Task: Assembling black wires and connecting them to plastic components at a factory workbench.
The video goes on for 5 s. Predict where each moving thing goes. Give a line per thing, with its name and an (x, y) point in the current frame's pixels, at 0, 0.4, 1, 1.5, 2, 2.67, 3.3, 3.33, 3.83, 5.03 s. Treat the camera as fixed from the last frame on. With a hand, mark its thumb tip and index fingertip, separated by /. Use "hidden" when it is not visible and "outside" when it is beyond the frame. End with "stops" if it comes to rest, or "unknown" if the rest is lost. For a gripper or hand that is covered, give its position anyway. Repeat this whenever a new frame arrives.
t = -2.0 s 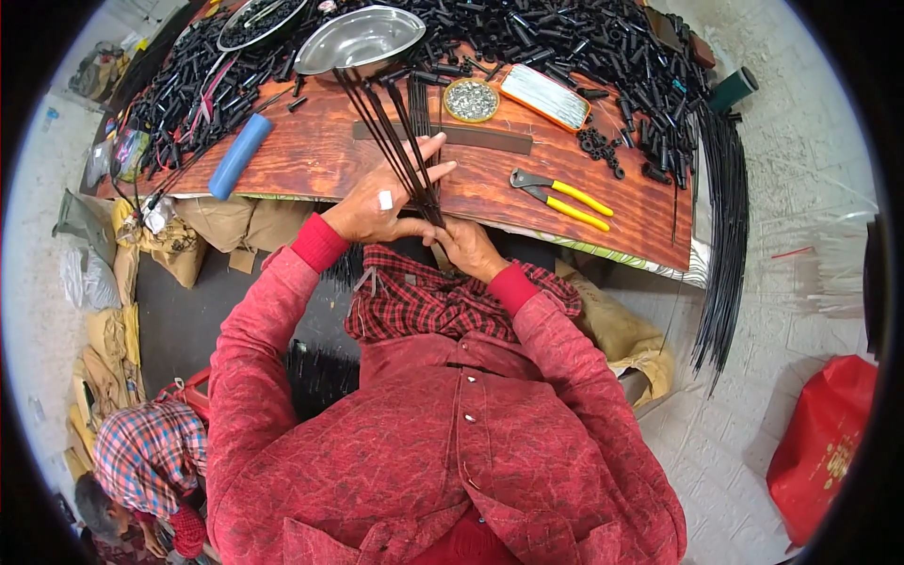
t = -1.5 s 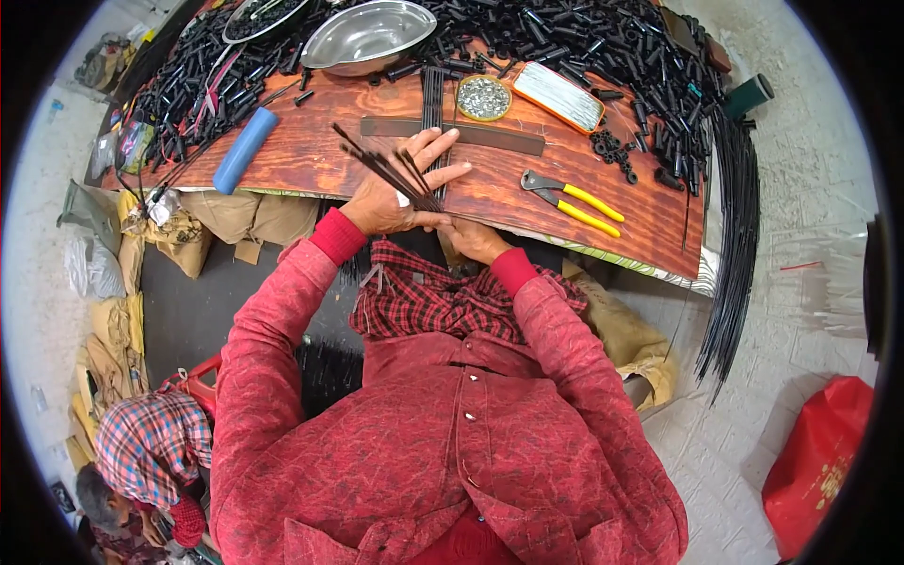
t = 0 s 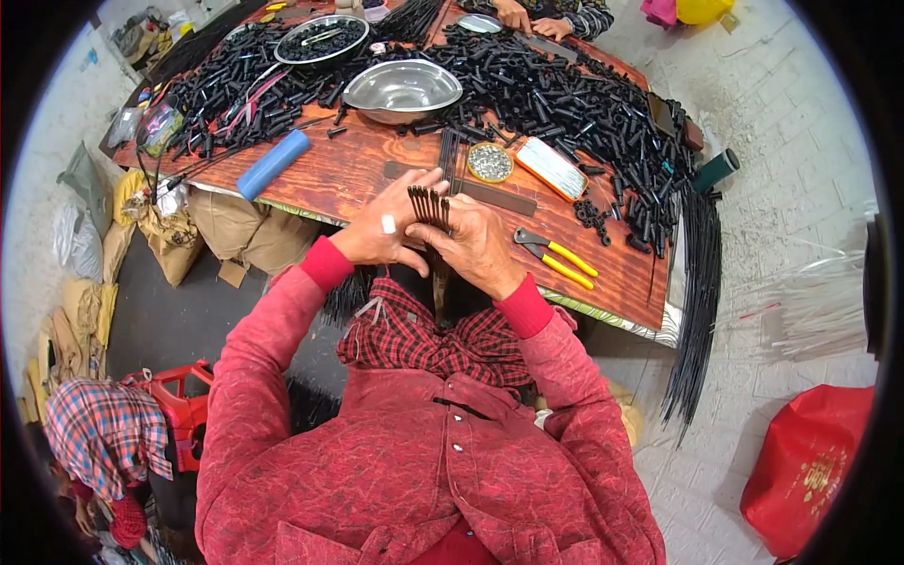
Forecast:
bundle of black umbrella ribs: (432, 226) (429, 211) (424, 207) (450, 225) (447, 224) (446, 238) (444, 239) (444, 239) (448, 240) (452, 238)
left hand: (429, 263)/(450, 190) (429, 211)/(443, 186) (431, 206)/(442, 188) (440, 206)/(451, 189) (442, 208)/(452, 190) (456, 213)/(463, 196) (456, 214)/(462, 197) (456, 214)/(462, 197) (462, 214)/(467, 198) (467, 215)/(471, 196)
right hand: (415, 232)/(418, 215) (415, 230)/(424, 214) (409, 236)/(420, 207) (544, 160)/(545, 160) (550, 157)/(555, 158) (511, 196)/(495, 188) (507, 203)/(491, 195) (507, 203)/(491, 195) (510, 206)/(495, 197) (499, 194)/(489, 184)

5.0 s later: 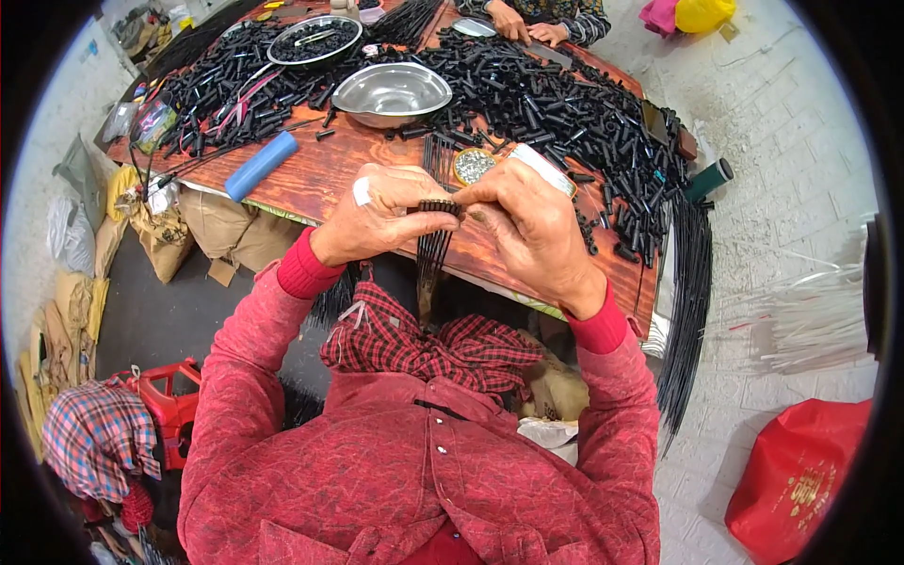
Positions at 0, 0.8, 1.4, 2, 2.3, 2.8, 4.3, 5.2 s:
bundle of black umbrella ribs: (432, 249) (438, 233) (432, 185) (417, 165) (425, 161) (425, 158) (415, 264) (418, 270)
thin silver wire: (460, 205) (419, 191) (389, 230) (366, 244) (369, 246) (373, 237) (408, 362) (429, 357)
left hand: (448, 226)/(453, 206) (452, 257)/(461, 240) (432, 265)/(439, 242) (424, 242)/(442, 204) (430, 252)/(446, 214) (427, 244)/(444, 202) (422, 268)/(445, 208) (414, 245)/(447, 203)
right hand: (480, 205)/(469, 195) (436, 209)/(439, 191) (408, 239)/(402, 221) (375, 263)/(381, 233) (380, 263)/(385, 235) (386, 259)/(382, 226) (428, 158)/(442, 167) (431, 158)/(439, 176)

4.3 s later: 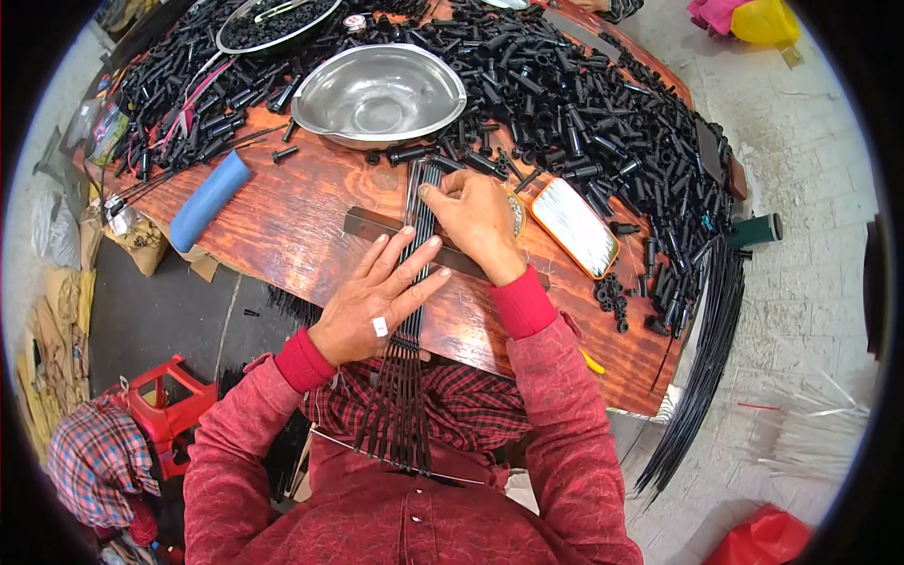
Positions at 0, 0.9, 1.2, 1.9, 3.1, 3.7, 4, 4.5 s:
bundle of black umbrella ribs: (405, 339) (409, 339) (409, 339) (411, 334) (404, 338) (377, 370) (377, 361) (397, 343)
thin silver wire: (395, 463) (420, 441) (416, 453) (431, 433) (447, 369) (359, 391) (357, 383) (380, 412)
left hand: (413, 337)/(446, 270) (405, 309)/(450, 267) (414, 326)/(448, 267) (410, 318)/(442, 257) (403, 304)/(444, 259) (414, 325)/(449, 281) (415, 315)/(449, 269) (409, 311)/(448, 269)
right hand: (427, 187)/(445, 195) (431, 185)/(441, 207) (431, 185)/(442, 208) (428, 178)/(443, 178) (443, 380)/(419, 333) (394, 375)/(371, 363) (385, 368)/(375, 359) (427, 361)/(403, 336)

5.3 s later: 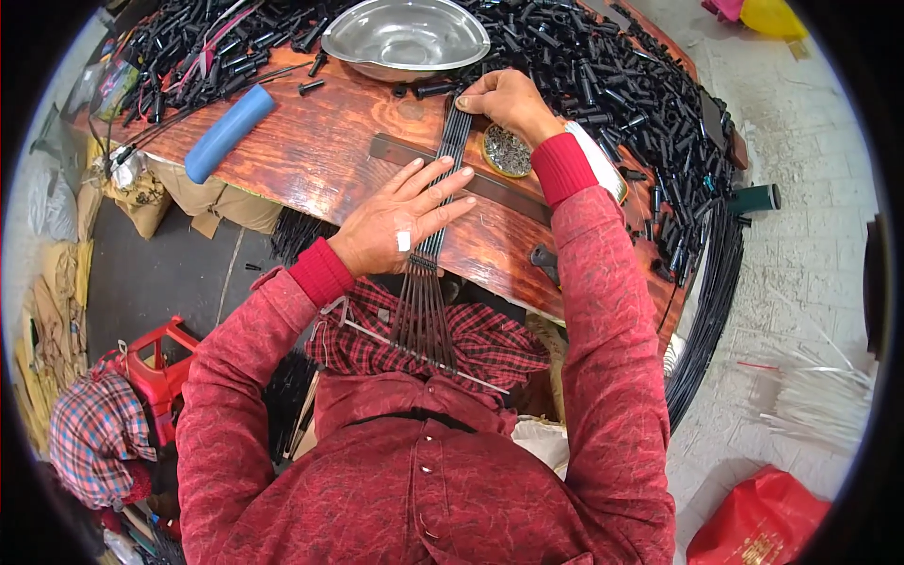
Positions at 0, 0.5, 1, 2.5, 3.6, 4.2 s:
bundle of black umbrella ribs: (422, 263) (419, 251) (416, 254) (411, 295) (416, 294) (421, 294)
thin silver wire: (424, 359) (421, 290) (389, 297) (375, 442) (385, 457) (393, 456)
left hand: (419, 223)/(474, 198) (422, 218)/(468, 188) (421, 214)/(468, 191) (406, 262)/(456, 223) (437, 282)/(461, 224) (442, 286)/(462, 223)
right hand: (456, 102)/(468, 100) (552, 142)/(552, 134) (585, 158)/(589, 153) (576, 142)/(570, 135) (446, 119)/(456, 128) (451, 116)/(453, 120)

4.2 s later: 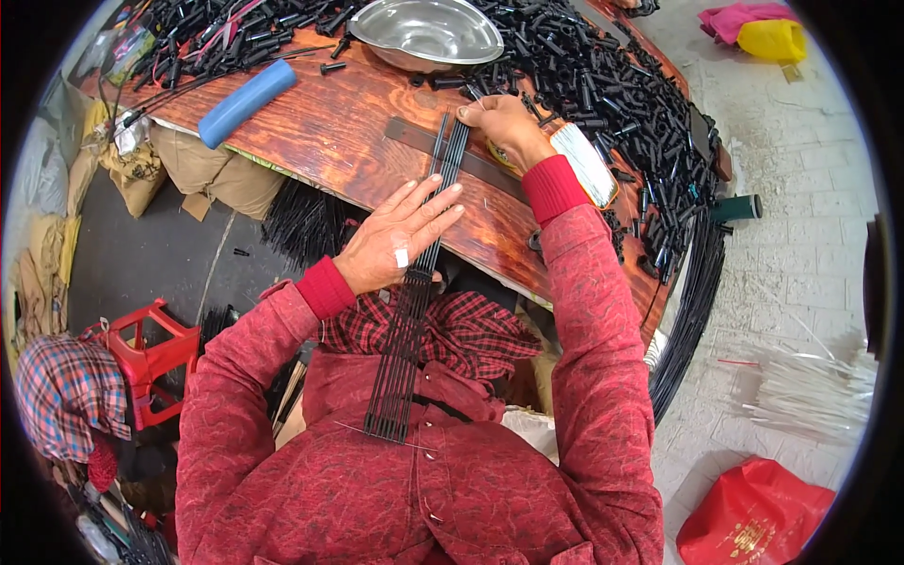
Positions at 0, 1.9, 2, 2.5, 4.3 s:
thin silver wire: (386, 438) (421, 439) (421, 441) (410, 441) (405, 450)
thin silver wire: hidden (465, 86) (464, 86) (489, 118) (464, 119)
left hand: (440, 269)/(464, 207) (410, 237)/(460, 202) (409, 237)/(459, 202) (417, 230)/(458, 197) (409, 237)/(457, 199)
right hand: (456, 111)/(457, 115) (455, 108)/(459, 108) (454, 108)/(458, 109) (491, 115)/(486, 117) (475, 127)/(469, 118)

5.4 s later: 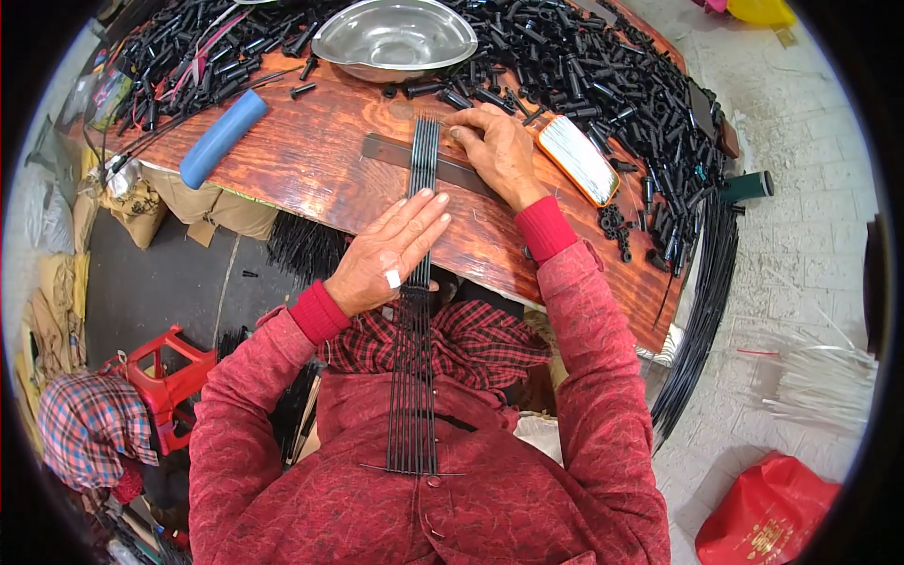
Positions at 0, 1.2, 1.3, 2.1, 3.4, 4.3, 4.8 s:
bundle of black umbrella ribs: (415, 292) (415, 293) (415, 293) (396, 293) (378, 294) stops
thin silver wire: (411, 473) (414, 471) (414, 471) (386, 464) (365, 469) (369, 475) (374, 476)
thin silver wire: (446, 124) (444, 126) (445, 126) (442, 129) (419, 126) stops
left hand: (402, 258)/(448, 213) (403, 262)/(449, 216) (403, 263)/(450, 219) (385, 262)/(439, 224) (366, 267)/(417, 224) stops
right hand: (456, 131)/(453, 123) (453, 125)/(456, 119) (454, 125)/(457, 119) (454, 133)/(453, 126) (427, 128)/(432, 123) (427, 128)/(422, 118) (430, 126)/(427, 117)

